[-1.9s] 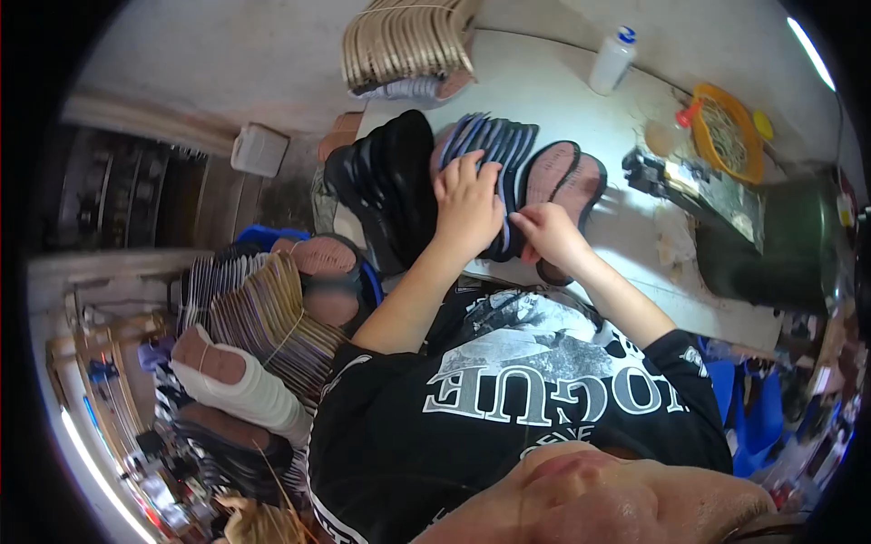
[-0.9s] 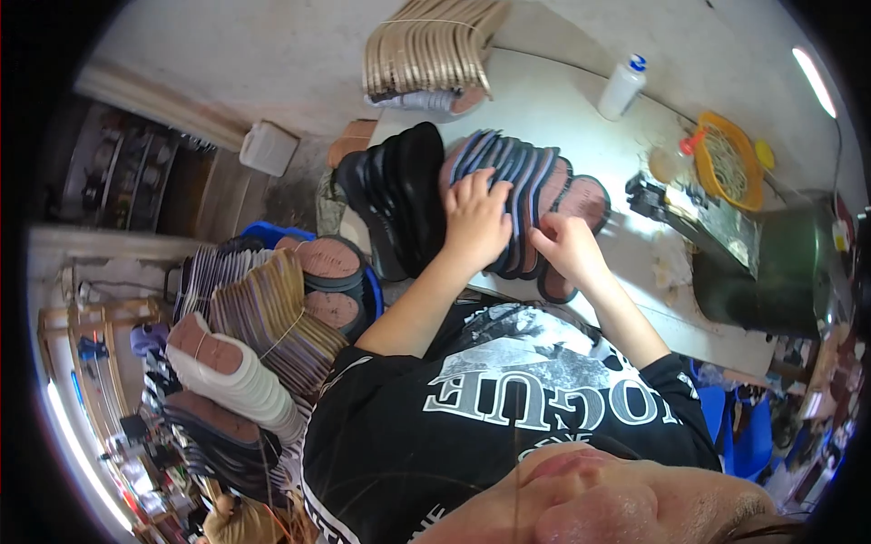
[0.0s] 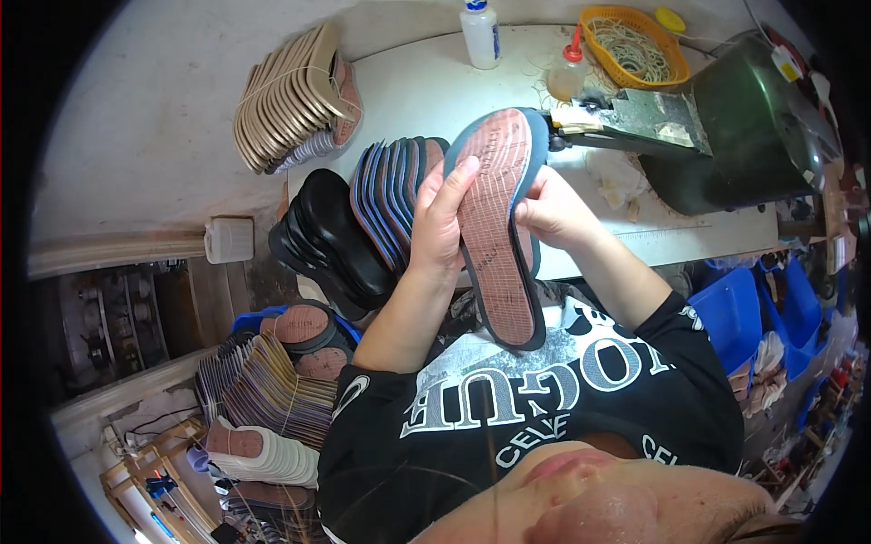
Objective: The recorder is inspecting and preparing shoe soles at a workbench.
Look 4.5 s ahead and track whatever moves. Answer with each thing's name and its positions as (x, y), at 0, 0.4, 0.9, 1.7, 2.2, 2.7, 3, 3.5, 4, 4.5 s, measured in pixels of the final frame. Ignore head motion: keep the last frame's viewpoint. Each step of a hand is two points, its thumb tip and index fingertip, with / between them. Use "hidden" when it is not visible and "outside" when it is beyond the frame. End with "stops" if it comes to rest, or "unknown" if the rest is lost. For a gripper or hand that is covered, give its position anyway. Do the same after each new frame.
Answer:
pink insole with dark edge trim: (498, 224) (508, 175) (522, 149) (545, 131) (537, 102) (504, 107) (494, 134) (551, 180) (550, 138) (544, 129)
left hand: (460, 161)/(485, 152) (482, 136)/(481, 118) (477, 87)/(484, 78) (517, 59)/(523, 70) (533, 49)/(503, 8) (544, 116)/(526, 110) (547, 116)/(516, 117) (568, 113)/(533, 141) (549, 77)/(518, 102) (553, 108)/(537, 111)
right hand: (514, 196)/(487, 181) (533, 176)/(529, 189) (560, 227)/(545, 232) (574, 172)/(537, 192) (570, 130)/(530, 150) (584, 119)/(534, 139) (580, 116)/(536, 133) (561, 204)/(541, 209) (571, 160)/(553, 164) (544, 192)/(528, 199)

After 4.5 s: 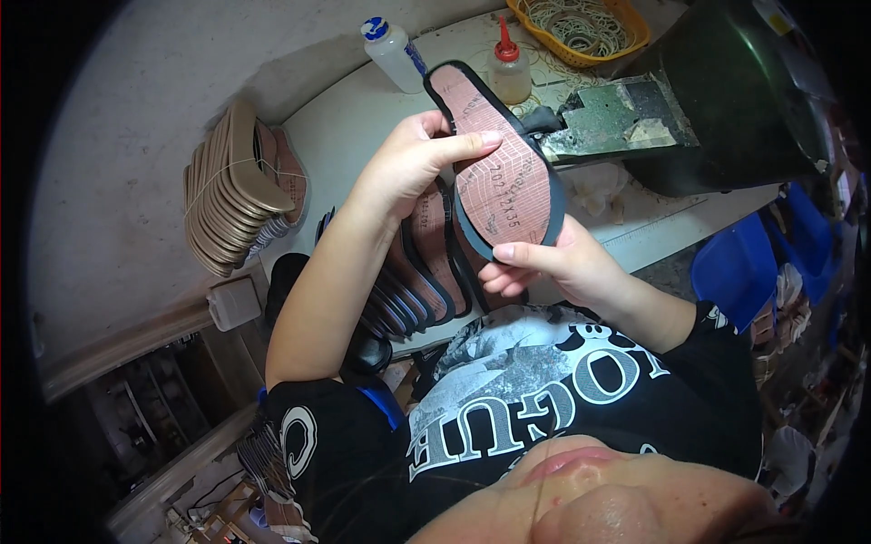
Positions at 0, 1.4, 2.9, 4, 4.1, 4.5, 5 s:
pink insole with dark edge trim: (493, 163) (472, 204) (466, 239) (449, 292) (446, 290) (436, 272) (460, 258)
left hand: (496, 139)/(483, 135) (496, 168)/(463, 192) (446, 207)/(494, 205) (453, 295)/(472, 270) (453, 298)/(467, 273) (464, 297)/(479, 271) (492, 292)/(499, 252)
right hand: (505, 245)/(492, 248) (501, 211)/(489, 232) (479, 318)/(482, 327) (488, 321)/(505, 308) (489, 318)/(505, 305) (487, 295)/(489, 272) (503, 284)/(505, 268)

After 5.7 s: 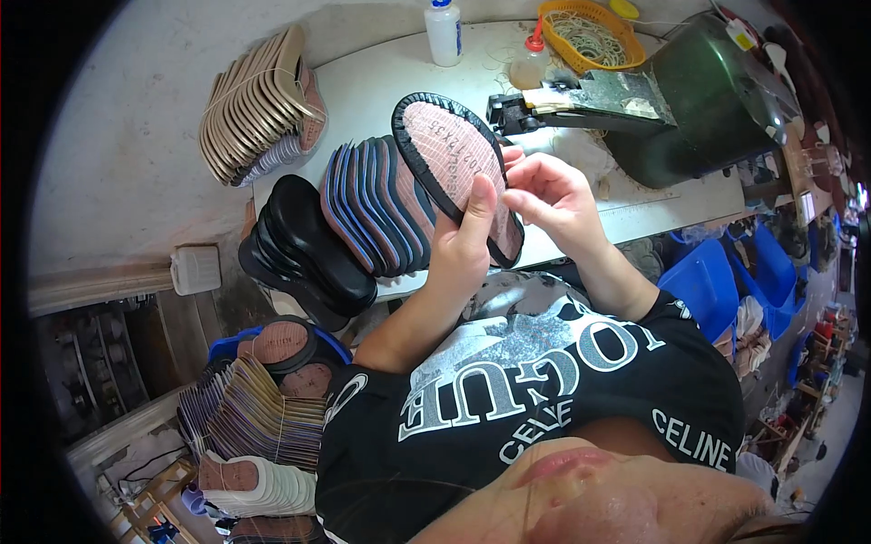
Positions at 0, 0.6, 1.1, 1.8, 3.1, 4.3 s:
pink insole with dark edge trim: (463, 174) (496, 168) (499, 161) (500, 160) (476, 160) (508, 145)
left hand: (477, 176)/(506, 154) (528, 185)/(537, 172) (518, 182)/(533, 169) (498, 161)/(521, 152) (481, 170)/(509, 162) (480, 113)/(476, 97)
right hand: (514, 188)/(511, 189) (523, 198)/(525, 195) (530, 193)/(531, 200) (543, 161)/(530, 164) (525, 187)/(525, 183) (535, 214)/(515, 225)

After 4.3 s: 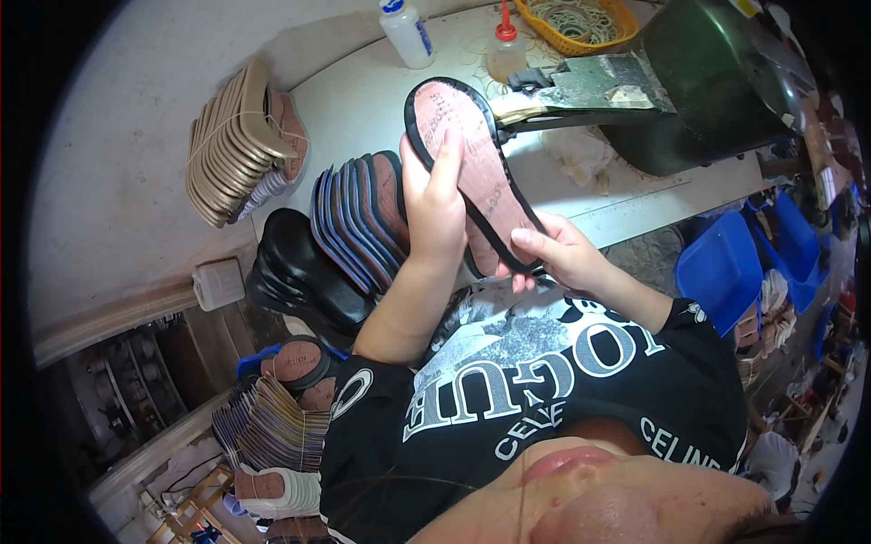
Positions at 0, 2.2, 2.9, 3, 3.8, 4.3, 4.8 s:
pink insole with dark edge trim: (472, 171) (425, 211) hidden hidden (412, 157) stops
pink insole with dark edge trim: (391, 201) (383, 222) (442, 227) (445, 225) (466, 212) (466, 223) (425, 202)
left hand: (444, 132)/(441, 111) (388, 220)/(382, 226) (418, 206)/(412, 170) (423, 204)/(418, 165) (459, 202)/(453, 176) (441, 192)/(449, 169) (385, 183)/(392, 160)
right hand: (517, 233)/(499, 243) (457, 260)/(472, 253) (485, 240)/(463, 233) (501, 233)/(475, 235) (501, 275)/(482, 250) (489, 278)/(488, 265) (496, 276)/(488, 270)

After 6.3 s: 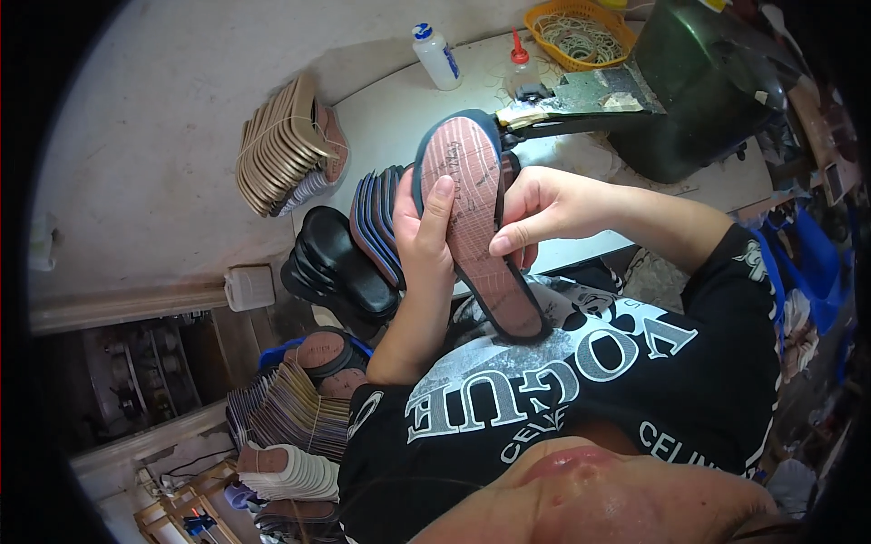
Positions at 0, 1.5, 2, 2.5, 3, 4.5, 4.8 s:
pink insole with dark edge trim: (474, 224) (505, 138) (481, 136) (505, 192) (492, 162) (495, 115) (480, 116)
left hand: (442, 178)/(443, 162) (479, 92)/(482, 93) (438, 96)/(440, 90) (477, 128)/(499, 122) (469, 119)/(464, 112) (499, 122)/(504, 85) (496, 124)/(480, 106)
right hand: (495, 247)/(512, 256) (536, 176)/(522, 201) (524, 202)/(505, 209) (520, 177)/(500, 190) (504, 160)/(514, 175) (526, 131)/(505, 148) (527, 121)/(501, 148)

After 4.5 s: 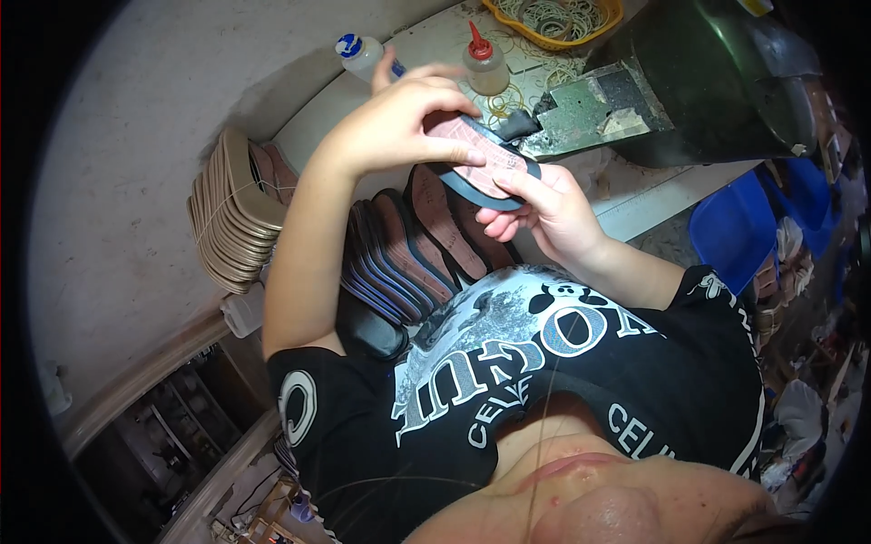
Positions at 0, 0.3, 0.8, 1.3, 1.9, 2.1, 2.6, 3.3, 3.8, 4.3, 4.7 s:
pink insole with dark edge trim: (465, 150) (447, 154) (428, 208) (517, 226) (489, 176) (477, 173) (461, 162) (447, 176) (449, 182) (452, 193) (476, 213)
left hand: (471, 155)/(467, 99) (469, 162)/(444, 132) (475, 167)/(442, 170) (495, 149)/(471, 202) (477, 149)/(448, 142) (490, 165)/(461, 138) (470, 144)/(443, 83) (464, 164)/(436, 155) (463, 163)/(430, 166) (456, 171)/(435, 174) (482, 164)/(462, 196)
right hand: (507, 173)/(484, 190) (506, 160)/(479, 189) (508, 155)/(481, 182) (529, 250)/(511, 248) (516, 197)/(495, 198) (513, 191)/(490, 193) (503, 197)/(484, 211) (501, 170)/(473, 182) (505, 159)/(476, 181) (502, 150)/(477, 181) (489, 222)/(484, 215)

